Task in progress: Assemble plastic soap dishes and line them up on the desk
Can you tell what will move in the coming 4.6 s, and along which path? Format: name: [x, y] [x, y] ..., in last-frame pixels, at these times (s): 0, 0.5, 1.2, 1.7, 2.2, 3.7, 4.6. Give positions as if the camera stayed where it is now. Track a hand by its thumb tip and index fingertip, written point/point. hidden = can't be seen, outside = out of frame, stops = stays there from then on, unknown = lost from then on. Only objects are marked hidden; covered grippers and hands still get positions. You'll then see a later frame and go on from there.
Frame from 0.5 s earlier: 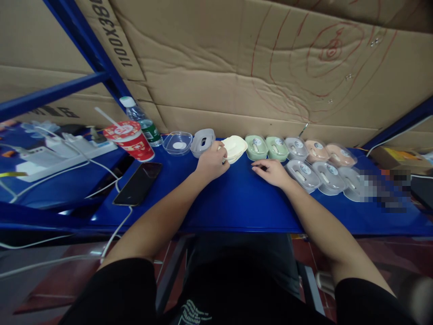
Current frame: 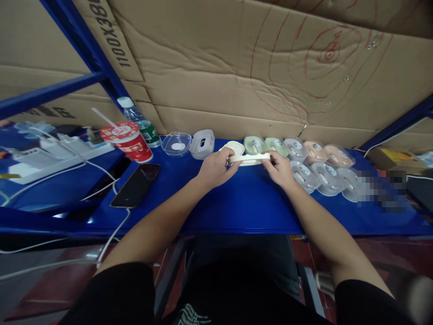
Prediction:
cream soap dish base: [249, 159] [244, 173] [243, 187] [243, 187] [243, 187] hidden hidden
gray slotted soap dish insert: [202, 144] [202, 144] [205, 142] [219, 134] [244, 171] [239, 182] [239, 182]
clear soap dish lid: [177, 144] [177, 144] [177, 144] [177, 144] [177, 144] [175, 141] [245, 164]
left hand: [236, 162]/[233, 158] [230, 166]/[226, 169] [207, 155]/[205, 150] [211, 140]/[205, 134] [231, 161]/[221, 172] [181, 147]/[179, 148] [234, 158]/[233, 160]
right hand: [261, 159]/[261, 156] [255, 165]/[255, 163] [250, 179]/[249, 173] [252, 166]/[256, 154] [261, 168]/[271, 176] [255, 177]/[264, 182] [266, 158]/[259, 168]

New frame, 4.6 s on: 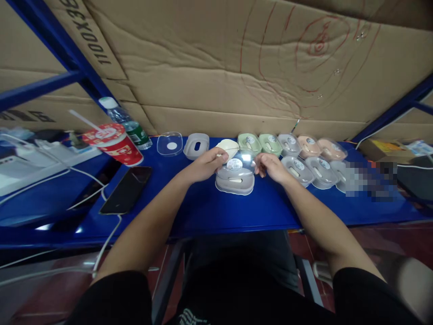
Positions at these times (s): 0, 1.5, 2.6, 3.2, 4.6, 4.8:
gray slotted soap dish insert: [235, 181] [239, 179] [281, 170] stops
clear soap dish lid: [238, 162] [239, 174] [282, 168] stops
cream soap dish base: [228, 147] [228, 147] [229, 147] [229, 176] hidden hidden
gray slotted soap dish insert: [197, 146] [197, 146] [197, 146] [197, 146] [227, 181] [228, 177]
left hand: [228, 157]/[227, 159] [235, 168]/[232, 170] [222, 160]/[226, 156] [221, 160]/[224, 164] [218, 172]/[212, 174] [218, 164]/[210, 163]
right hand: [260, 155]/[254, 166] [241, 174]/[240, 167] [246, 174]/[254, 176] [243, 171]/[243, 162] [243, 176]/[239, 165] [239, 177]/[239, 164]

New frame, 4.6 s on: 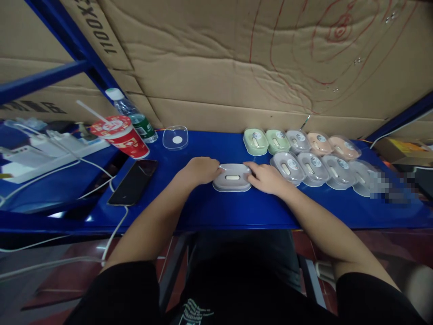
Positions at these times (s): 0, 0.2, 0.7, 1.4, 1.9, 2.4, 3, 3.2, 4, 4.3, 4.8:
gray slotted soap dish insert: [232, 177] [233, 173] [229, 168] [229, 168] [231, 166] [231, 166] [235, 170] [234, 170] [266, 175] [263, 175] [258, 171]
clear soap dish lid: [175, 137] [175, 137] [189, 135] [232, 158] [233, 162] [233, 162] [236, 165] [236, 165] [271, 170] [265, 170] [258, 165]
left hand: [223, 168]/[217, 170] [223, 160]/[215, 158] [191, 143]/[189, 141] [221, 146]/[224, 150] [223, 152]/[219, 158] [225, 153]/[220, 160] [233, 167]/[220, 176] [233, 166]/[221, 174] [248, 162]/[242, 154] [248, 166]/[243, 156] [249, 174]/[245, 158]
right hand: [249, 173]/[245, 162] [244, 173]/[244, 160] [241, 178]/[240, 161] [239, 174]/[242, 147] [240, 175]/[241, 149] [241, 172]/[239, 152] [236, 177]/[238, 152] [235, 182]/[238, 151] [256, 161]/[253, 152] [251, 167]/[250, 157] [248, 174]/[252, 156]

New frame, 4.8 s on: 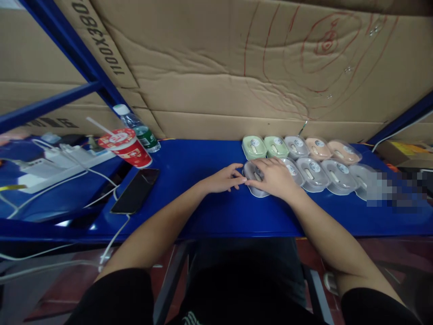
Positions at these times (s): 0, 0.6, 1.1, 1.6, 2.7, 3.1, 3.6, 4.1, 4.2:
gray slotted soap dish insert: [256, 179] [253, 179] [252, 177] [252, 177] [251, 177] [245, 169] [252, 160] [245, 158] [246, 159]
clear soap dish lid: [254, 173] [250, 172] [226, 150] [215, 159] [173, 147] stops
left hand: [247, 182]/[243, 166] [241, 176]/[237, 159] [229, 160]/[227, 157] [224, 171]/[210, 168] [200, 154]/[186, 146] [241, 182]/[240, 154] [227, 176]/[226, 152] [240, 169]/[236, 150] [239, 167]/[235, 148]
right hand: [246, 182]/[250, 164] [250, 182]/[248, 157] [242, 184]/[247, 149] [243, 184]/[243, 162] [248, 189]/[245, 165] [244, 182]/[242, 160] [252, 167]/[254, 151] [257, 156]/[248, 152] [260, 155]/[252, 149]

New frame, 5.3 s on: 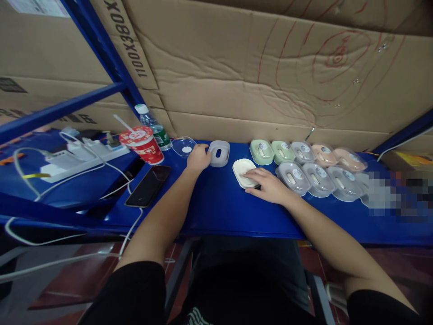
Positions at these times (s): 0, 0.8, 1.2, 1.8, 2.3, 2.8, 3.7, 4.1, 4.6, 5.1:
cream soap dish base: [245, 172] [246, 173] [244, 167] [241, 158] [239, 159] [224, 152] stops
gray slotted soap dish insert: [219, 153] [213, 151] [210, 147] [215, 145] [213, 151] [205, 148] stops
clear soap dish lid: [262, 149] [262, 149] [262, 149] [262, 149] [262, 149] [262, 149] [249, 161] [256, 154] [192, 133] [182, 142]
green slotted soap dish insert: [262, 152] [262, 152] [262, 152] [262, 152] [262, 152] [262, 152] [248, 164] [251, 168] [248, 165] [247, 165]
left hand: [208, 152]/[208, 146] [203, 149]/[197, 143] [232, 158]/[230, 148] [229, 158]/[227, 152] [211, 148]/[201, 149] [206, 148]/[197, 143] [229, 155]/[225, 146] [240, 162]/[243, 154] [202, 139]/[200, 142] [191, 147]/[191, 147]
right hand: [245, 191]/[240, 177] [256, 188]/[240, 173] [249, 181]/[241, 171] [250, 179]/[245, 170] [240, 182]/[241, 165] [222, 173]/[225, 158] [246, 170]/[249, 155] [279, 149]/[261, 146] [248, 168]/[250, 153] [242, 178]/[246, 163]

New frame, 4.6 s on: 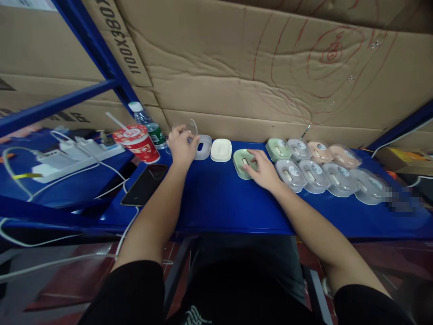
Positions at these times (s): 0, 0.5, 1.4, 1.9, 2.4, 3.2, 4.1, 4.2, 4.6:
clear soap dish lid: [187, 131] [177, 140] [173, 141] stops
green slotted soap dish insert: [244, 162] [244, 163] [244, 157] [243, 161] [251, 158] [195, 130] [200, 144] [200, 144] [203, 142]
cream soap dish base: hidden hidden [242, 173] [242, 173] [242, 173] [236, 170] [234, 169] [235, 170] [239, 165]
left hand: [198, 138]/[196, 140] [188, 146]/[187, 146] [240, 167]/[237, 147] [245, 178]/[238, 143] [232, 157]/[239, 148] [187, 140]/[181, 130] [195, 140]/[191, 141] [196, 140]/[191, 142] [209, 139]/[206, 135]
right hand: [244, 165]/[246, 151] [239, 176]/[243, 161] [239, 168]/[242, 160] [247, 159]/[247, 158] [275, 149]/[257, 147] [239, 175]/[237, 162] [235, 183]/[236, 169] [236, 185]/[236, 169] [238, 177]/[240, 164]

